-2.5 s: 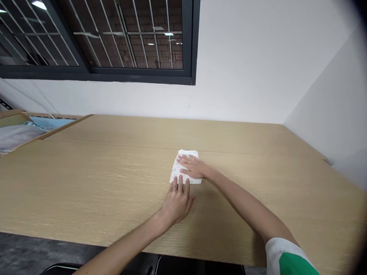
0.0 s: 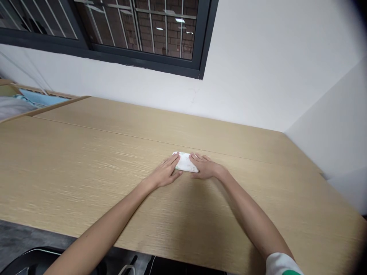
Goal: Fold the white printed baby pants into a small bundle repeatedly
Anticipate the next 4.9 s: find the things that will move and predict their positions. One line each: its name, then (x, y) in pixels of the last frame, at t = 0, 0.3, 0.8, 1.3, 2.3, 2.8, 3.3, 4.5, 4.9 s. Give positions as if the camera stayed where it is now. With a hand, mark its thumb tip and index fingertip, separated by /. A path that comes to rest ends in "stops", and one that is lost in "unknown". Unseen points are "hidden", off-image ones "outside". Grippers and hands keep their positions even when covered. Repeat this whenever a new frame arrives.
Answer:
white printed baby pants: (185, 162) (184, 160) (186, 162) (184, 165) (185, 166) (186, 168) outside outside (189, 208)
left hand: (181, 172)/(181, 157) (179, 169)/(180, 155) (178, 166)/(177, 161) (187, 187)/(191, 175) (183, 173)/(185, 171) (178, 171)/(174, 175) outside/(237, 273) (202, 261)/(203, 246) (151, 164)/(164, 167)
right hand: (190, 178)/(188, 156) (192, 168)/(187, 155) (192, 150)/(198, 140) (188, 153)/(187, 145) (189, 159)/(187, 148) (190, 161)/(191, 158) outside outside (242, 179)/(235, 170)

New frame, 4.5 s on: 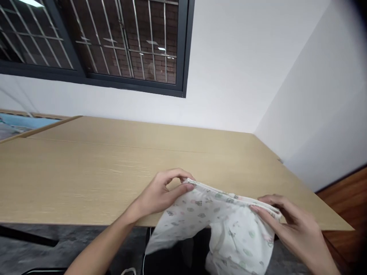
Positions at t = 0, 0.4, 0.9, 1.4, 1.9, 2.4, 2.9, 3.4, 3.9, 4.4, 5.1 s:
white printed baby pants: (215, 218) (183, 178) (185, 179) (188, 181) (185, 177) (176, 179) (173, 180) (174, 178) (173, 182) (179, 180) (180, 176)
left hand: (190, 185)/(191, 182) (157, 153)/(164, 156) (175, 160)/(175, 154) (206, 183)/(202, 183) (212, 204)/(207, 207) (175, 192)/(170, 209) (164, 208)/(164, 206) (168, 220)/(173, 205) (167, 220)/(172, 205) (172, 214)/(180, 206) (166, 203)/(172, 200)
right hand: (259, 212)/(262, 206) (212, 157)/(209, 154) (200, 153)/(198, 153) (201, 152)/(201, 152) (201, 151)/(201, 151) (183, 143)/(185, 139) (155, 163)/(155, 159) (163, 201)/(155, 188) (173, 159)/(171, 153) (177, 158)/(173, 152) (190, 203)/(186, 204)

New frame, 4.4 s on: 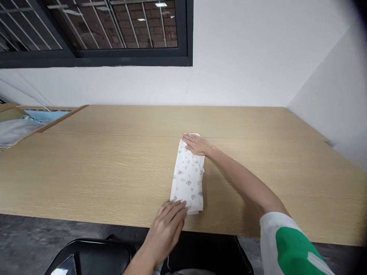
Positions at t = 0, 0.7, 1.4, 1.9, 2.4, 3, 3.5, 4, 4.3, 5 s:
white printed baby pants: (189, 174) (189, 172) (189, 174) (189, 164) (191, 155) (191, 156) (191, 156) (193, 153) (194, 154) (193, 147)
left hand: (181, 218)/(191, 209) (173, 207)/(180, 203) (175, 214)/(181, 211) (157, 201)/(158, 188) (195, 181)/(195, 168) (196, 184)/(194, 169) (185, 174)/(190, 168) (182, 164)/(184, 165) (183, 170)/(185, 165) (182, 146)/(180, 141)
right hand: (185, 147)/(181, 139) (202, 207)/(198, 208) (198, 215)/(193, 211) (200, 162)/(198, 165) (198, 137)/(197, 139) (184, 156)/(179, 148) (192, 149)/(189, 141) (204, 168)/(198, 162) (207, 162)/(202, 161) (203, 145)/(204, 142)

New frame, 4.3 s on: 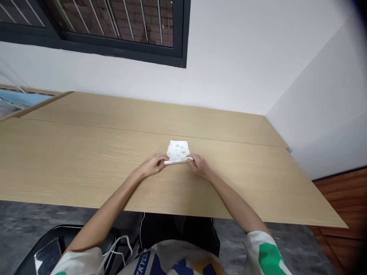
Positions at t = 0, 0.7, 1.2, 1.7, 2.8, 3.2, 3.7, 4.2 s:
white printed baby pants: (178, 152) (179, 146) (180, 144) (180, 147) (177, 151) stops
left hand: (168, 165)/(170, 161) (169, 144)/(168, 140) (178, 147)/(180, 139) (175, 151)/(178, 142) (174, 152)/(171, 149) (170, 156)/(165, 149) (173, 155)/(166, 149) (173, 151)/(171, 148)
right hand: (189, 160)/(185, 158) (188, 144)/(189, 142) (179, 149)/(175, 141) (183, 155)/(184, 142) (184, 146)/(188, 141) (168, 160)/(164, 150) (186, 145)/(187, 135) (186, 146)/(187, 138)

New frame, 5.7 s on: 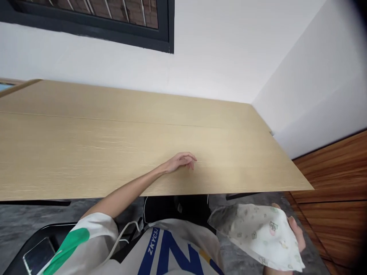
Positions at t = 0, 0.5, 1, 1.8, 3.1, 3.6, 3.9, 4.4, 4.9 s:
white printed baby pants: (261, 233) hidden hidden (215, 211) (173, 147) (173, 148) (173, 148) (161, 149) (158, 153)
left hand: (192, 160)/(197, 162) (191, 158)/(193, 158) (207, 192)/(203, 188) (204, 214)/(195, 210) (165, 129)/(163, 125) (209, 176)/(199, 172) (203, 172)/(199, 173) (160, 168)/(155, 178) (140, 175)/(138, 179)

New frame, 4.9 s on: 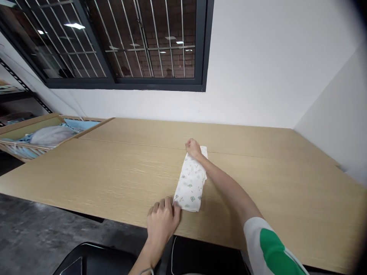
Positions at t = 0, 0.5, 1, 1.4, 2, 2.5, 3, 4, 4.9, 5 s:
white printed baby pants: (192, 180) (193, 176) (191, 179) (192, 178) (194, 171) (198, 179) (197, 165) stops
left hand: (175, 203)/(171, 207) (193, 224)/(190, 208) (193, 225)/(191, 206) (182, 212)/(188, 205) (182, 201)/(185, 200) (183, 206)/(186, 201) (202, 190)/(197, 176) (203, 193)/(198, 178) (186, 181)/(192, 179) (189, 175)/(191, 177)
right hand: (187, 145)/(187, 144) (181, 202)/(172, 188) (188, 157)/(188, 149) (192, 156)/(190, 147) (192, 205)/(187, 202) (201, 208)/(197, 209) (203, 151)/(200, 150) (191, 162)/(187, 154) (202, 181)/(200, 171) (205, 182)/(200, 172)

